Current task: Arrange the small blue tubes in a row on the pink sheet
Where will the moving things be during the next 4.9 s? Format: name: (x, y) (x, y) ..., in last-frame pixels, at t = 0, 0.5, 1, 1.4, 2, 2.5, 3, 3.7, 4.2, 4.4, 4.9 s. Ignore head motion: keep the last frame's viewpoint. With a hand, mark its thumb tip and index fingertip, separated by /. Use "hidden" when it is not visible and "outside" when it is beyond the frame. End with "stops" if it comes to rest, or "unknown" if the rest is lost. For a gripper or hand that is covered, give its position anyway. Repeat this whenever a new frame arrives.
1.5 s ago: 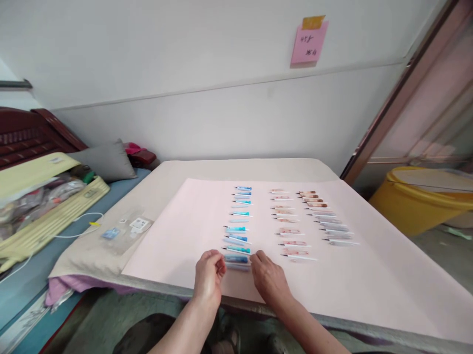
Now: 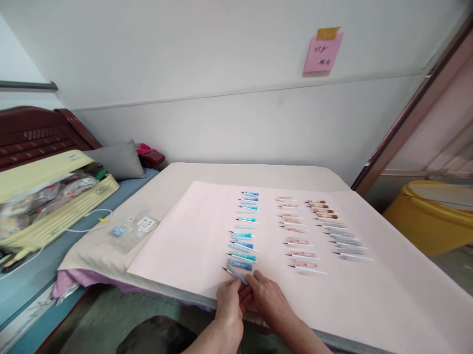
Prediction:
pale blue pen front tube: (236, 276) (233, 273) (218, 251) (220, 250) (227, 248) (232, 258) (188, 236) stops
thin white pen refill: (235, 274) (237, 272) (243, 266) (243, 269) (245, 265) (246, 270) (205, 238) (207, 239) (206, 238) stops
left hand: (245, 277)/(246, 278) (240, 272)/(240, 274) (223, 251)/(223, 251) (224, 251)/(225, 250) (234, 253)/(233, 253) (243, 259)/(242, 258) (195, 237)/(191, 236) (197, 236)/(194, 236) (196, 234)/(193, 235) stops
right hand: (253, 291)/(248, 285) (254, 287)/(244, 282) (264, 280)/(252, 278) (264, 283)/(250, 281) (265, 279)/(253, 279) (259, 280)/(249, 276) (251, 277)/(247, 279) (246, 278)/(243, 271) (228, 254)/(227, 257) stops

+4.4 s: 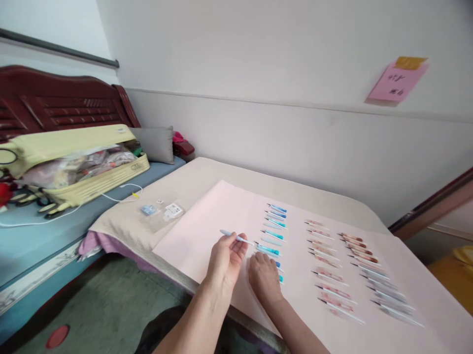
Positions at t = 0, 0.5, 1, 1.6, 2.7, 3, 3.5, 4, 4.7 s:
pale blue pen front tube: (228, 234) (229, 234) (230, 235) (261, 270) (243, 249) (241, 248) (251, 255) (254, 255) (242, 253)
thin white pen refill: (245, 241) (245, 240) (246, 242) (274, 283) (253, 282) (252, 282) (259, 293) (260, 293) (254, 275)
blue gradient pen barrel: (266, 281) (266, 281) (266, 281) (266, 281) (266, 281) (259, 277) (273, 278) (275, 277) (262, 289)
left hand: (237, 234)/(234, 234) (236, 234)/(234, 234) (237, 235)/(234, 235) (272, 275)/(268, 275) (259, 250)/(254, 254) (259, 250)/(254, 253) (267, 263)/(263, 264) (269, 262)/(268, 261) (247, 246)/(250, 250)
right hand: (255, 264)/(253, 267) (254, 262)/(251, 266) (263, 255)/(264, 262) (282, 276)/(283, 280) (280, 293)/(277, 290) (272, 289)/(268, 287) (284, 286)/(285, 290) (285, 286)/(286, 288) (276, 304)/(275, 307)

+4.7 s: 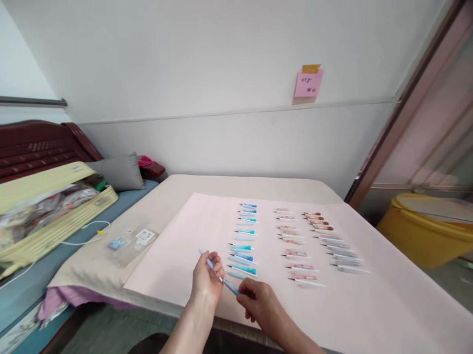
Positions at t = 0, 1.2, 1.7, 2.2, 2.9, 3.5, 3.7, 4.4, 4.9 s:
pale blue pen front tube: (207, 260) (216, 257) (220, 256) (227, 255) (229, 260) (225, 260) (227, 258) stops
blue gradient pen barrel: (232, 288) (235, 276) (246, 279) (252, 277) (249, 278) (245, 279) (252, 285) (251, 293) (246, 285)
left hand: (212, 252)/(214, 255) (225, 256)/(230, 261) (230, 255)/(237, 262) (239, 256)/(243, 255) (235, 260)/(232, 255) (229, 255)/(228, 257) (230, 256)/(227, 256) (227, 253)/(228, 251) (231, 256)/(231, 253)
right hand: (241, 298)/(240, 301) (246, 285)/(240, 289) (246, 284)/(245, 284) (253, 270)/(250, 279) (252, 274)/(249, 284) (250, 274)/(248, 283) (252, 275)/(248, 283) (250, 276)/(243, 285) (249, 278)/(246, 293)

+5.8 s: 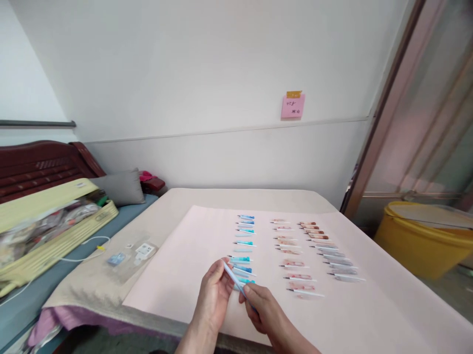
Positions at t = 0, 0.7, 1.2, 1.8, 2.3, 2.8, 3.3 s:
pale blue pen front tube: (228, 269) (233, 270) (243, 280) (242, 283) (245, 285) (246, 283) (250, 282)
blue gradient pen barrel: (243, 292) (254, 303) (268, 316) (256, 303) (266, 320) (271, 329) (273, 324)
left hand: (223, 262)/(225, 261) (231, 264)/(235, 265) (239, 273)/(243, 272) (244, 278)/(248, 283) (248, 281)/(256, 288) (248, 279)/(254, 284) (263, 291)/(268, 299)
right hand: (245, 284)/(242, 301) (253, 290)/(248, 305) (266, 293)/(265, 312) (256, 303)/(259, 318) (261, 303)/(259, 315) (263, 293)/(256, 307) (270, 292)/(261, 299)

